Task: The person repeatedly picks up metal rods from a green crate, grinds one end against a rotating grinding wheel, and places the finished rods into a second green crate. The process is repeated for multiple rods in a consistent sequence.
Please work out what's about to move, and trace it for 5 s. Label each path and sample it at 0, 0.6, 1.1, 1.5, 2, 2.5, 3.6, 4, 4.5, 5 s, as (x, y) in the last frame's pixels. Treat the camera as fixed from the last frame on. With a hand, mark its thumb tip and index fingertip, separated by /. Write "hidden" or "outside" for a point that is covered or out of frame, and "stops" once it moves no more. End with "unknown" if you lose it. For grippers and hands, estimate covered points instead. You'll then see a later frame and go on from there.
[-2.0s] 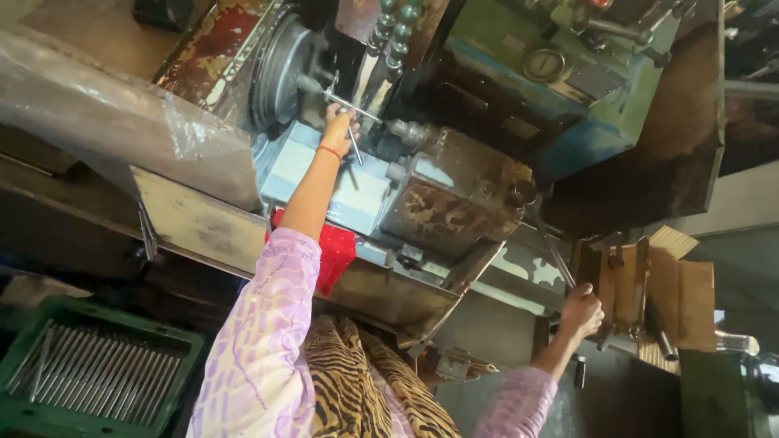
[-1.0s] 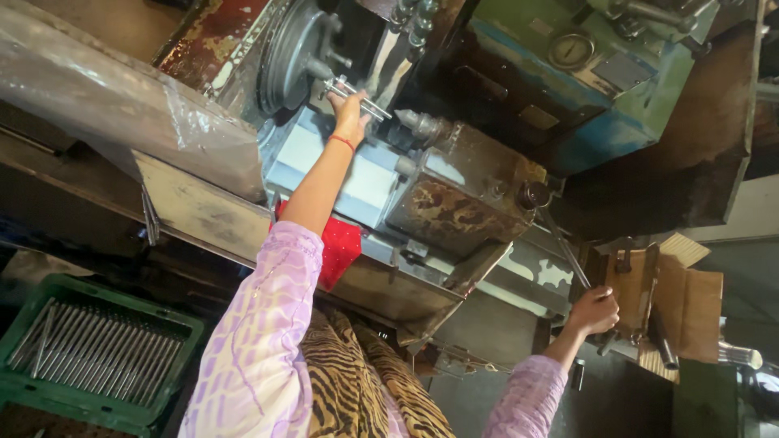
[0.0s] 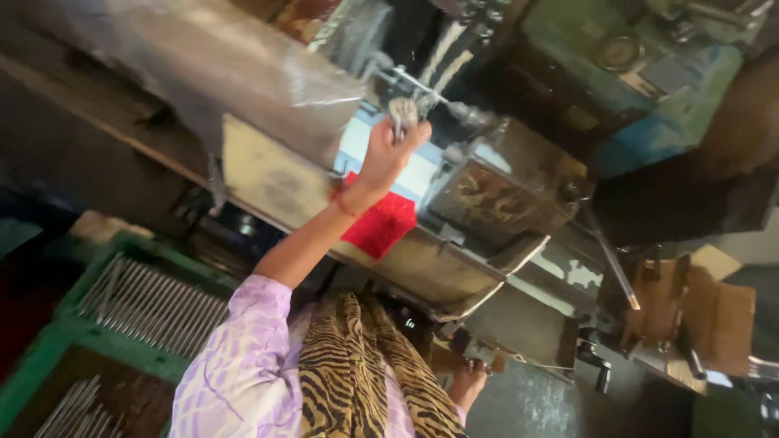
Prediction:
steel rod: (399, 124) (236, 262) (179, 301) (171, 303) (238, 289) (121, 278) hidden hidden hidden hidden
steel rod: hidden hidden hidden hidden hidden hidden (137, 368) (194, 337) (209, 388) (191, 391)
metal ring clamp with screw: (402, 111) (238, 260) (181, 299) (171, 299) (225, 267) (317, 283) (224, 329) (201, 324) (228, 370) (203, 337)
small metal T-key: hidden hidden (222, 290) (183, 307) (264, 289) (346, 296) (256, 332) (221, 339) (259, 347) (248, 338)
left hand: (414, 124)/(405, 135) (265, 253)/(246, 256) (193, 285)/(192, 308) (174, 292)/(183, 311) (235, 290)/(235, 287) (163, 330)/(143, 316) (144, 367)/(134, 363) (198, 341)/(193, 310) (236, 396)/(231, 368) (205, 338)/(212, 339)
right hand: (464, 357)/(472, 352) (329, 276)/(326, 277) (228, 284)/(228, 298) (189, 304)/(186, 298) (249, 276)/(256, 272) (346, 298)/(346, 288) (250, 337)/(252, 323) (222, 345)/(222, 331) (268, 331)/(270, 356) (258, 343)/(263, 335)

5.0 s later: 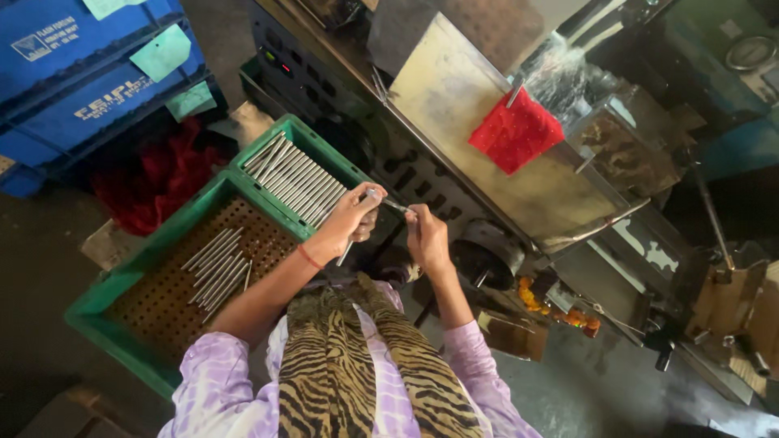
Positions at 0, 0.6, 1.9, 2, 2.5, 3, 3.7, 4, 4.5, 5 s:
steel rod: (353, 236) (385, 222) (413, 232) (412, 233) (413, 239) (355, 254) (305, 255) (305, 257) (312, 229) (449, 153)
metal ring clamp with screw: (372, 195) (392, 215) (421, 226) (421, 227) (423, 234) (390, 224) (306, 223) (307, 222) (316, 219) (459, 152)
small metal T-key: (400, 209) (416, 232) (437, 245) (437, 247) (448, 263) (420, 255) (425, 272) (427, 296) (448, 273) hidden
left hand: (377, 194)/(379, 198) (408, 223)/(405, 212) (436, 239)/(434, 232) (435, 239)/(436, 232) (433, 250)/(431, 236) (381, 227)/(380, 226) (306, 198)/(312, 211) (306, 203)/(313, 218) (329, 200)/(327, 214) (477, 162)/(471, 156)
right hand: (409, 214)/(411, 211) (418, 236)/(420, 229) (435, 255)/(442, 259) (432, 256)/(437, 261) (449, 280)/(452, 283) (416, 259)/(427, 267) (440, 267)/(419, 283) (435, 290)/(420, 302) (457, 268)/(442, 279) (595, 230)/(582, 235)

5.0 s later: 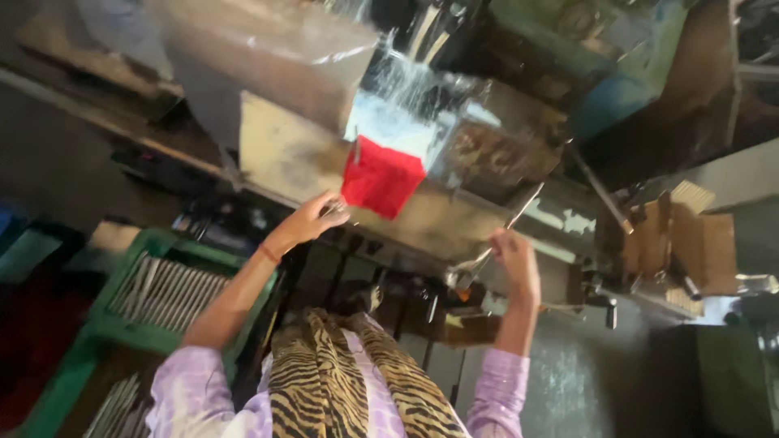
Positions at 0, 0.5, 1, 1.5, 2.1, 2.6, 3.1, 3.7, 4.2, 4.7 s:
steel rod: hidden (407, 64) (401, 78) (398, 76) (394, 69) (395, 70) (397, 67) (412, 67) (270, 204) (212, 266)
steel rod: (329, 209) (414, 106) (405, 103) (398, 75) (403, 71) (404, 71) (404, 70) (413, 64) stops
metal ring clamp with screw: (338, 204) (403, 76) (393, 75) (375, 59) (381, 58) (382, 59) (384, 56) hidden hidden hidden
metal ring clamp with screw: hidden (386, 52) (382, 62) (382, 65) (373, 61) (372, 61) (373, 60) (400, 24) (271, 202) (217, 261)
left hand: (360, 209)/(353, 204) (418, 61)/(406, 63) (414, 63)/(403, 56) (406, 62)/(384, 53) (406, 51)/(379, 46) (405, 46)/(375, 45) (412, 35)/(384, 35) (407, 45)/(400, 53) (298, 195)/(280, 200) (223, 251)/(225, 275)
right hand: (498, 235)/(488, 243) (620, 198)/(619, 217) (624, 220)/(617, 235) (627, 217)/(618, 231) (616, 226)/(617, 242) (607, 237)/(616, 244) (603, 230)/(618, 240) (491, 311)/(479, 311) (467, 289)/(455, 281) (259, 243)/(256, 260)

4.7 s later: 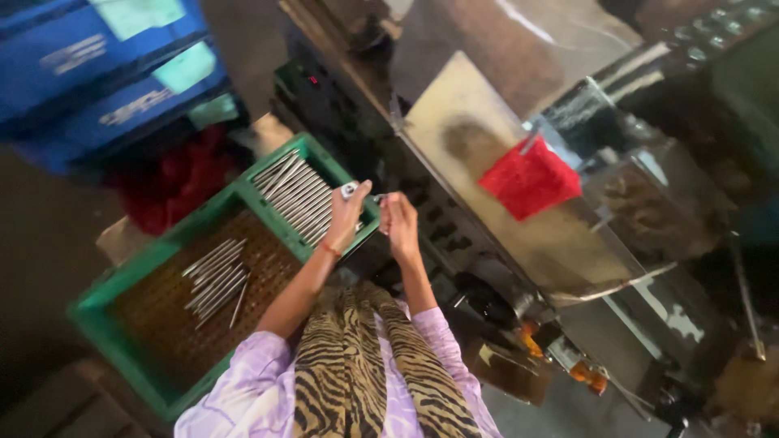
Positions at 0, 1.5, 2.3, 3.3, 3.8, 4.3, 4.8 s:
steel rod: (348, 191) (283, 183) stops
steel rod: hidden hidden (312, 241) (375, 263) (341, 276) (377, 267) (373, 291)
metal ring clamp with screw: (349, 190) (422, 255) (374, 245) (380, 260) (376, 240) (385, 262) (394, 263)
small metal T-key: (380, 198) (440, 272) (397, 252) (398, 259) (400, 261) (411, 283) (421, 295)
left hand: (359, 184)/(351, 204) (288, 220)/(286, 224) (310, 258)/(307, 248) (392, 274)/(393, 253) (395, 258)/(390, 258) (405, 266)/(397, 257) (408, 273)/(402, 270)
right hand: (394, 191)/(383, 204) (447, 275)/(441, 268) (398, 255)/(396, 247) (409, 258)/(398, 260) (399, 265)/(407, 264) (410, 288)/(413, 280) (420, 315)/(433, 313)

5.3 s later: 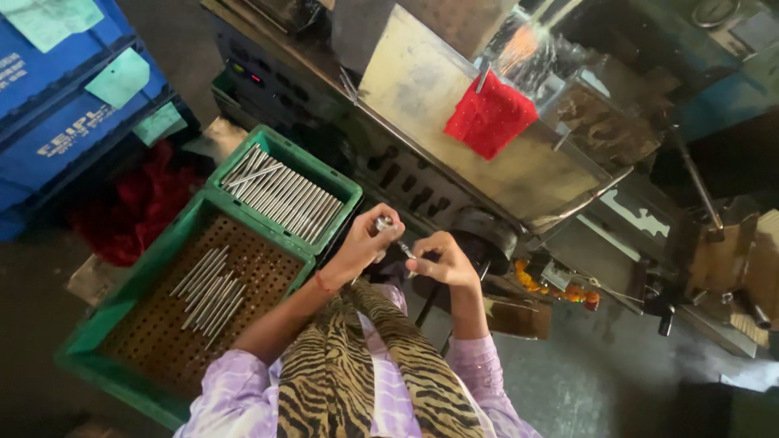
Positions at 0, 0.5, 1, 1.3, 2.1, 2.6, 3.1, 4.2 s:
steel rod: (369, 253) (291, 260) (294, 239) (327, 205) (523, 85) (509, 81) (503, 81) (508, 74)
metal ring clamp with screw: (383, 224) (284, 226) (286, 204) (329, 161) (531, 42) hidden hidden hidden
small metal T-key: (408, 252) (449, 231) hidden hidden hidden hidden hidden hidden
left hand: (388, 226)/(382, 226) (284, 215)/(286, 224) (277, 190)/(281, 204) (326, 154)/(325, 171) (540, 44)/(527, 45) (535, 25)/(523, 27) (523, 35)/(513, 32) (524, 33)/(512, 27)
right hand: (408, 261)/(417, 267) (438, 228)/(436, 226) (495, 143)/(493, 154) (492, 147)/(483, 159) (716, 206)/(721, 220) (711, 214)/(698, 231) (715, 218)/(698, 234) (708, 225)/(694, 239)

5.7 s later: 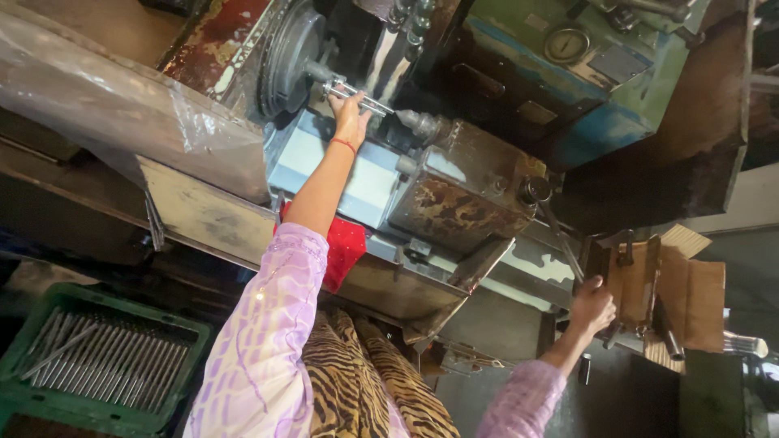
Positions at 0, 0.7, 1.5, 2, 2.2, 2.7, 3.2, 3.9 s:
long steel lever handle: (562, 243) (568, 250) (571, 261) stops
steel rod: (354, 102) (355, 102) (350, 120) (204, 268) (167, 290) (150, 336) (129, 361) (109, 408)
metal ring clamp with screw: (330, 90) (328, 87) (349, 99) (203, 267) (164, 286) (147, 340) (121, 363) (105, 404)
small metal T-key: hidden hidden hidden (461, 262) (418, 216) (189, 332) (179, 364) (197, 367)
left hand: (364, 84)/(339, 70) (363, 77)/(339, 64) (359, 114)/(359, 121) (240, 244)/(227, 265) (187, 266)/(193, 274) (127, 316)/(133, 300) (134, 349)/(138, 337) (102, 386)/(126, 363)
right hand: (602, 269)/(593, 284) (585, 282)/(590, 297) (461, 366)/(455, 369) (449, 256)/(459, 252) (412, 215)/(432, 219) (194, 332)/(201, 330) (166, 352)/(182, 357) (192, 354)/(206, 366)

